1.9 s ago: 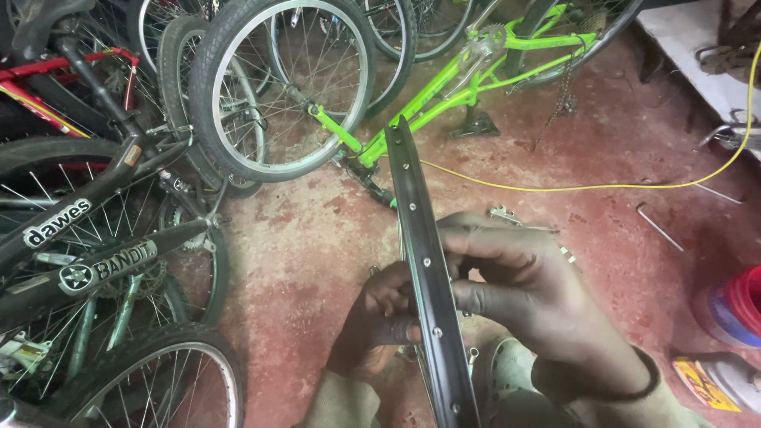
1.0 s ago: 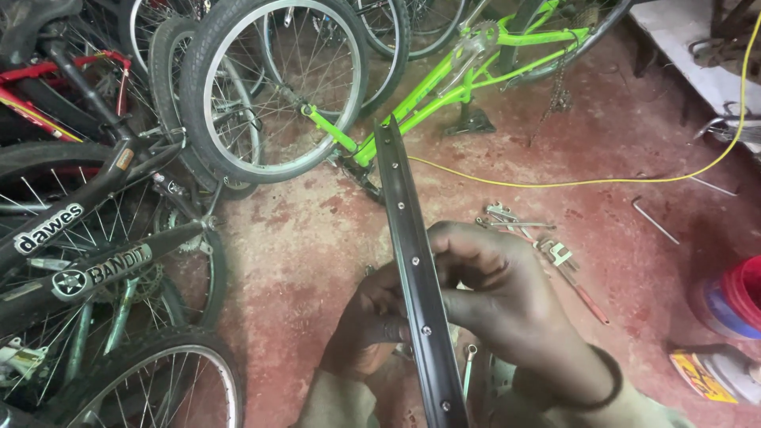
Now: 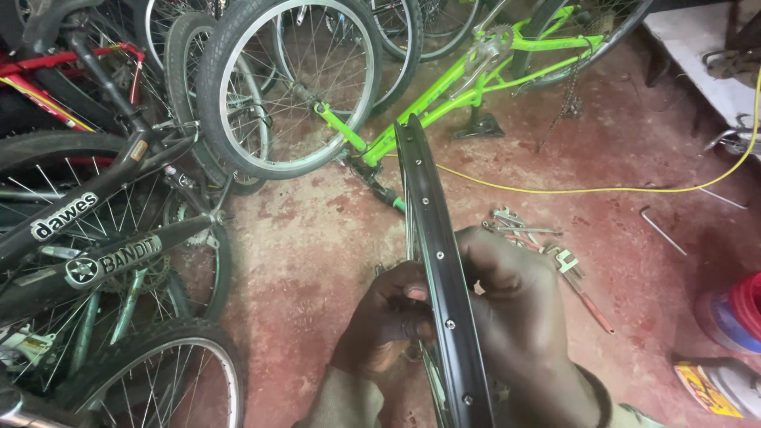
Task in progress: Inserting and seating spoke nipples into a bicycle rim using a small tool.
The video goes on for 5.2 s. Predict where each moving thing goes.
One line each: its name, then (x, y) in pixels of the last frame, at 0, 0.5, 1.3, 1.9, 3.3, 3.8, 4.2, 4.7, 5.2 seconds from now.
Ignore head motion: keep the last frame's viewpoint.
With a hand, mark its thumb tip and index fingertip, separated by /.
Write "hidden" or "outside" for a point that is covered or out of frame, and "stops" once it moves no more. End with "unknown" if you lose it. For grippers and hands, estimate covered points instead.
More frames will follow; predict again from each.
small silver spoke wrench: hidden hidden (492, 222) (467, 237) hidden (471, 269) (462, 269) (471, 276) (468, 276)
left hand: (435, 326)/(422, 307) (436, 329)/(426, 305) (393, 280)/(399, 267) (423, 289)/(425, 250) (423, 301)/(428, 257) (429, 310)/(418, 272) (423, 315)/(416, 269) (432, 322)/(413, 283) (427, 319)/(413, 272)
right hand: (415, 284)/(435, 285) (412, 287)/(440, 293) (474, 233)/(487, 220) (457, 256)/(460, 232) (450, 278)/(455, 242) (427, 273)/(441, 273) (433, 271)/(424, 271) (435, 287)/(434, 283) (433, 273)/(423, 285)

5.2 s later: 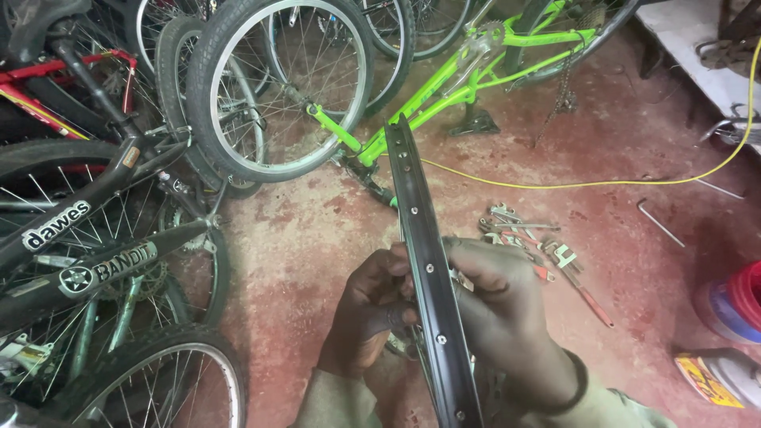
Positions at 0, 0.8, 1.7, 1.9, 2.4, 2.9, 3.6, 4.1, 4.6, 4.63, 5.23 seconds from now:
small silver spoke wrench: (454, 276) hidden (453, 279) (457, 291) (457, 303) (452, 269) (454, 276) hidden hidden hidden hidden
left hand: (419, 319)/(404, 273) (424, 317)/(410, 279) (407, 295)/(409, 269) (408, 294)/(405, 278) (414, 292)/(414, 281) (413, 294)/(414, 283) (414, 291)/(413, 283) (416, 295)/(408, 284) (417, 303)/(405, 285) (418, 304)/(404, 285) (421, 309)/(391, 303)
right hand: (420, 274)/(411, 285) (404, 291)/(425, 275) (441, 294)/(443, 287) (445, 314)/(453, 302) (459, 321)/(468, 308) (430, 288)/(434, 274) (425, 288)/(434, 279) (431, 290)/(434, 249) (427, 285)/(425, 272) (426, 288)/(425, 272) (431, 303)/(435, 297)

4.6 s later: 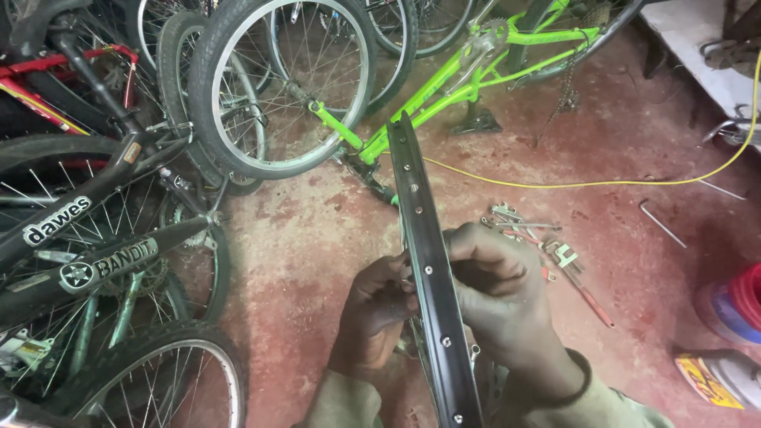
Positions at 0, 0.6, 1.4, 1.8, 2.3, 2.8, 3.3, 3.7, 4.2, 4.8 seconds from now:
small silver spoke wrench: hidden hidden hidden (451, 271) (400, 259) (404, 257) (446, 225) (450, 268) (455, 284) (457, 290)
left hand: (420, 302)/(407, 283) (424, 307)/(394, 301) (420, 294)/(406, 282) (415, 289)/(402, 280) (417, 288)/(410, 275) (415, 290)/(407, 278) (420, 291)/(429, 258) (424, 291)/(431, 268) (419, 293)/(432, 264) (420, 292)/(421, 294)
right hand: (431, 286)/(429, 270) (435, 301)/(440, 296) (420, 285)/(441, 274) (445, 273)/(430, 261) (439, 264)/(413, 256) (437, 262)/(430, 267) (447, 259)/(455, 243) (438, 289)/(438, 272) (455, 304)/(442, 270) (456, 312)/(432, 293)

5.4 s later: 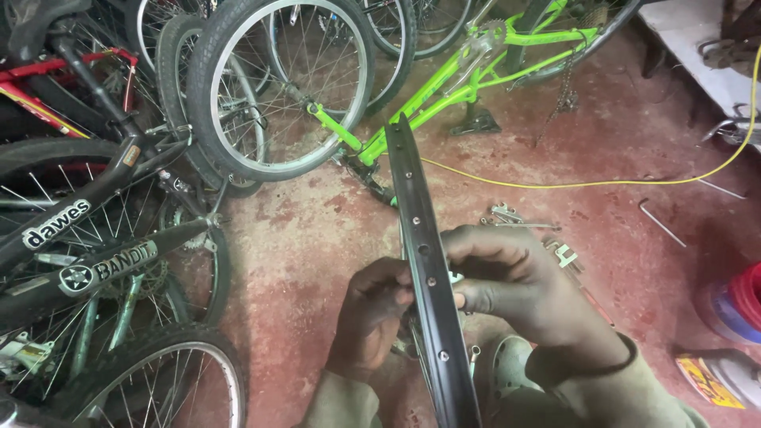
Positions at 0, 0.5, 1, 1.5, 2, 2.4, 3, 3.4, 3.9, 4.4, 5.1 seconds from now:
small silver spoke wrench: (454, 279) (449, 233) hidden hidden hidden hidden hidden (451, 257) (450, 267) hidden hidden
left hand: (409, 290)/(411, 287) (409, 287)/(411, 262) (412, 287)/(408, 271) (413, 287)/(406, 277) (417, 289)/(406, 279) (415, 291)/(407, 280) (403, 282)/(404, 261) (401, 279)/(403, 234) (406, 283)/(406, 249) (408, 283)/(403, 255) (403, 281)/(406, 261)
right hand: (450, 302)/(426, 273) (447, 258)/(438, 210) (420, 282)/(412, 243) (416, 288)/(418, 252) (410, 294)/(422, 247) (413, 306)/(420, 260) (414, 293)/(416, 262) (451, 290)/(442, 233) (422, 284)/(424, 242) (407, 274)/(415, 240) (405, 284)/(419, 259)

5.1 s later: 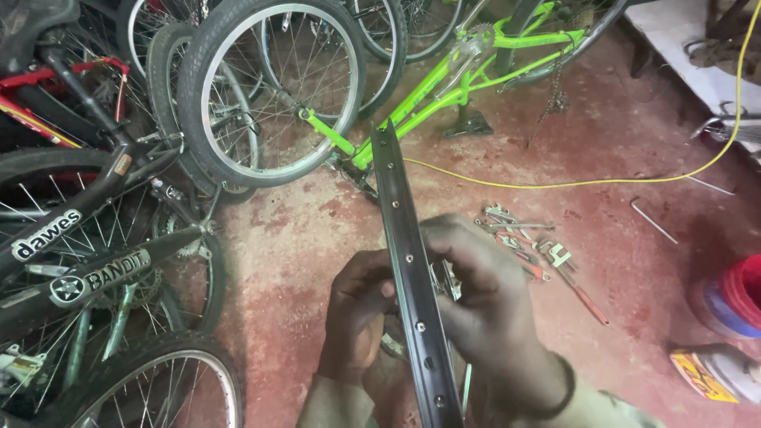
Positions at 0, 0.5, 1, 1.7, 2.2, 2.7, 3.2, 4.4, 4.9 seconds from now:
black bicycle wheel without tire: (414, 276) (433, 272) (427, 277) (415, 277) (418, 278) (422, 278) (430, 276) (414, 278) (414, 276)
small silver spoke wrench: hidden (441, 239) (421, 250) (387, 269) (391, 284) (394, 290) (399, 267) hidden (430, 273)
left hand: (394, 284)/(398, 264) (401, 282)/(408, 268) (416, 299)/(408, 288) (409, 305)/(405, 296) (408, 309)/(395, 278) (410, 308)/(401, 279) (403, 296)/(400, 277) (390, 300)/(390, 258) (393, 270)/(398, 257)
right hand: (394, 288)/(407, 263) (439, 274)/(431, 224) (403, 299)/(407, 253) (423, 297)/(396, 297) (416, 290)/(400, 288) (420, 294)/(401, 289) (427, 279)/(415, 281) (427, 307)/(422, 279) (421, 288)/(419, 269)

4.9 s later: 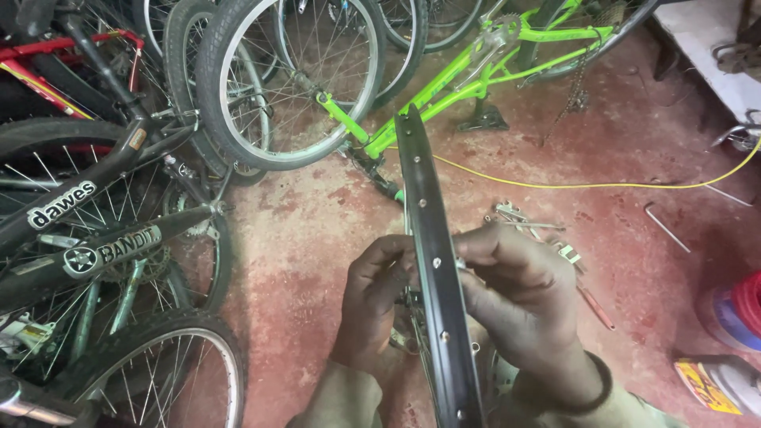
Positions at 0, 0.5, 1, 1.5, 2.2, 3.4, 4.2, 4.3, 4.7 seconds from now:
black bicycle wheel without tire: (439, 267) (447, 268) (447, 272) (440, 260) (439, 258) (446, 257) (453, 260) (455, 259) (445, 258)
small silver spoke wrench: (460, 264) (469, 274) (469, 270) (466, 269) (466, 270) (474, 268) (493, 211) (482, 222) hidden
left hand: (414, 260)/(419, 248) (416, 261)/(421, 255) (420, 265)/(420, 249) (423, 263)/(422, 258) (424, 266)/(422, 259) (418, 266)/(420, 257) (429, 273)/(428, 265) (433, 276)/(430, 271) (422, 275)/(419, 261)
right hand: (451, 279)/(448, 259) (454, 296)/(454, 284) (452, 276)/(460, 258) (448, 291)/(455, 278) (442, 292)/(429, 283) (443, 283)/(444, 283) (476, 229)/(477, 221) (476, 237)/(470, 230) (468, 283)/(448, 267)

